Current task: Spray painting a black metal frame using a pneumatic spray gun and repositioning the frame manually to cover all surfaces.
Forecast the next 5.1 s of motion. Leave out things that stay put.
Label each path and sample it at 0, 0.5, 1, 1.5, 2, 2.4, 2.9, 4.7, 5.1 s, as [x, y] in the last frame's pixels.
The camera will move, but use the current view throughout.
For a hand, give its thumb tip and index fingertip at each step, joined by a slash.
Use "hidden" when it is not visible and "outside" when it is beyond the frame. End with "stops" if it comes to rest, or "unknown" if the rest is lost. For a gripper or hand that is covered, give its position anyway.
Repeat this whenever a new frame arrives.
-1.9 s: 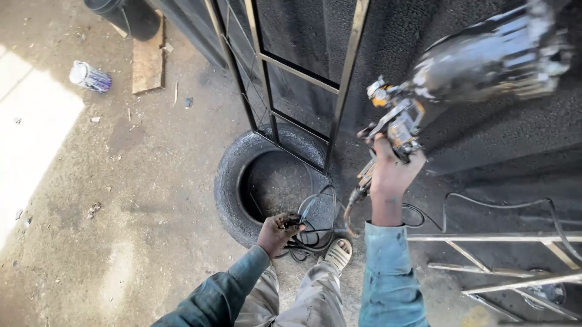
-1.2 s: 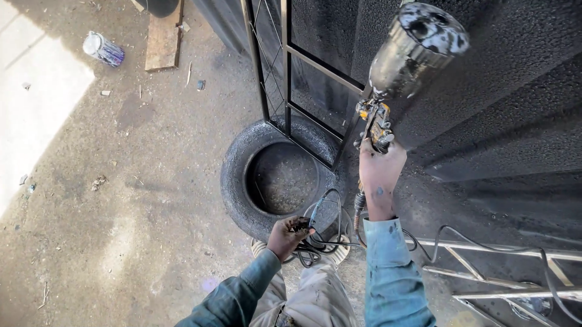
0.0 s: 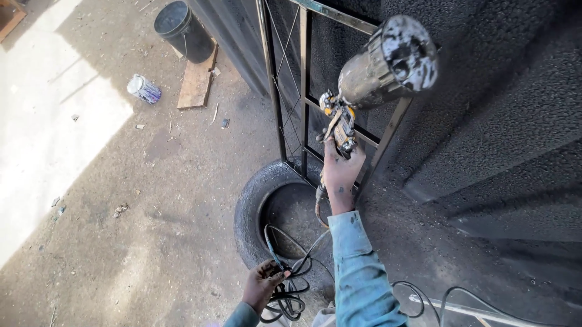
pneumatic spray gun with metal cup: [353, 93] [337, 146] [323, 180] [357, 216] [321, 204] [333, 225] [320, 200] outside [534, 81]
coiled black air hose: [287, 289] [276, 292] [258, 287] [248, 290] [241, 290] [240, 290] [239, 288] outside [359, 326]
left hand: [289, 272]/[284, 268] [278, 277]/[275, 268] [260, 279]/[261, 267] [250, 283]/[251, 274] [240, 285]/[241, 276] [239, 285]/[241, 275] [239, 282]/[239, 272] [364, 325]/[363, 311] outside/[373, 306]
right hand: [330, 139]/[340, 127] [324, 181]/[329, 174] [309, 206]/[313, 203] [328, 232]/[334, 233] [297, 226]/[302, 225] [306, 236]/[309, 238] [297, 217]/[312, 223] outside [500, 207]/[517, 203]

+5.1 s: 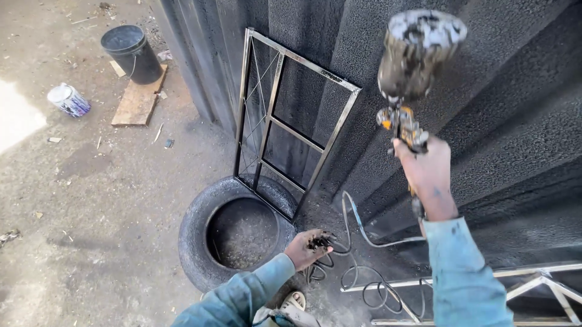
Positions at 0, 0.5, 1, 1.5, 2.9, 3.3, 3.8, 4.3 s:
pneumatic spray gun with metal cup: [402, 94] [367, 53] [325, 35] [282, 13] [347, 43] [445, 107] [431, 251] [409, 143]
coiled black air hose: [326, 254] [313, 236] [286, 222] [275, 222] [287, 236] [305, 246] [314, 266] [282, 267]
left hand: [333, 250]/[333, 241] [314, 227]/[314, 216] [286, 214]/[285, 203] [275, 215]/[276, 204] [287, 231]/[290, 221] [307, 240]/[308, 229] [316, 267]/[318, 255] [287, 259]/[284, 255]
right hand: [396, 145]/[401, 145] [371, 96]/[376, 93] [335, 71]/[339, 68] [294, 47]/[297, 40] [355, 82]/[362, 80] [423, 145]/[434, 132] [407, 279]/[411, 289] [387, 166]/[391, 161]

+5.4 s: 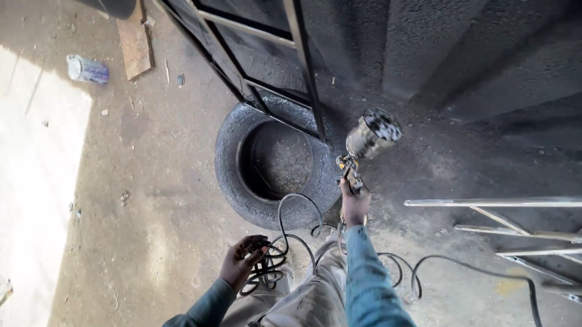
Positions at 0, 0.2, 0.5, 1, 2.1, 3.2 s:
pneumatic spray gun with metal cup: [357, 152] [381, 170] [407, 210] [389, 191] [358, 156] [321, 182]
coiled black air hose: [267, 263] [273, 261] [296, 259] [294, 262] [267, 263] [271, 254]
left hand: [267, 248]/[267, 242] [273, 248]/[273, 240] [298, 254]/[299, 244] [297, 250]/[291, 238] [256, 241]/[255, 235] [264, 234]/[263, 228]
right hand: [342, 180]/[343, 184] [358, 205]/[363, 203] [380, 249]/[385, 244] [359, 219]/[366, 222] [338, 175]/[342, 176] [308, 212]/[312, 216]

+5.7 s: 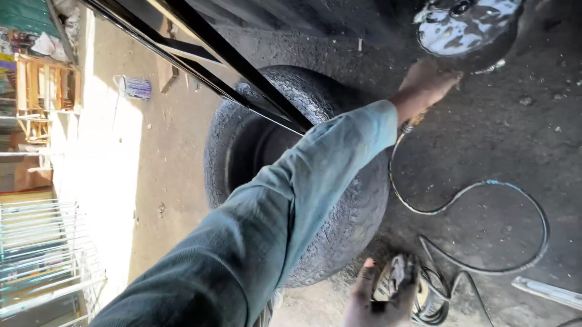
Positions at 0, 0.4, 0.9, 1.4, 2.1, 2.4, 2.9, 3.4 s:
pneumatic spray gun with metal cup: [450, 56] [474, 76] [493, 80] [484, 87] [465, 91] stops
coiled black air hose: [427, 292] [414, 288] stops
left hand: [456, 76]/[451, 89] [468, 92]/[466, 95] [461, 100]/[472, 93] [444, 99]/[438, 92] [130, 177]/[148, 182] [46, 162]/[65, 153] outside unknown
right hand: [368, 263]/[411, 261] [334, 252]/[368, 241] [310, 247]/[356, 229] [321, 238]/[350, 220] [288, 266]/[311, 274] [181, 228]/[203, 218] [123, 143]/[134, 131] [176, 92]/[153, 83]

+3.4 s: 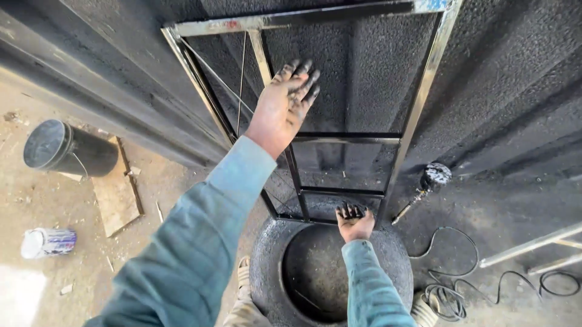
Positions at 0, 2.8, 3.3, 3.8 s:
black rectangular metal frame: [332, 138] [259, 129] [176, 86] [304, 174]
right hand: [367, 208]/[356, 205] [409, 241]/[407, 232] [379, 230]/[390, 214] [575, 324]/outside

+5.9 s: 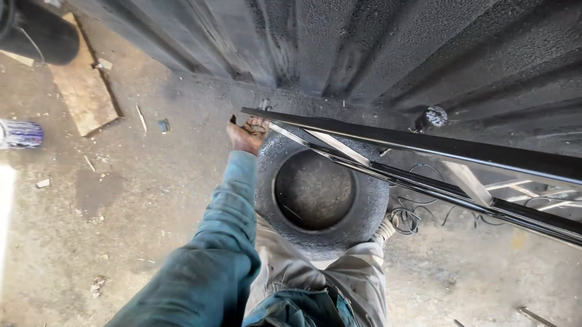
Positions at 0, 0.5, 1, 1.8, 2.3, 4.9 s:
black rectangular metal frame: [468, 184] [438, 157] [359, 90] [352, 71] [340, 97] [374, 112]
left hand: [232, 116]/[248, 122] [267, 106]/[271, 104] [254, 137]/[259, 137] [167, 225]/[172, 220] outside outside

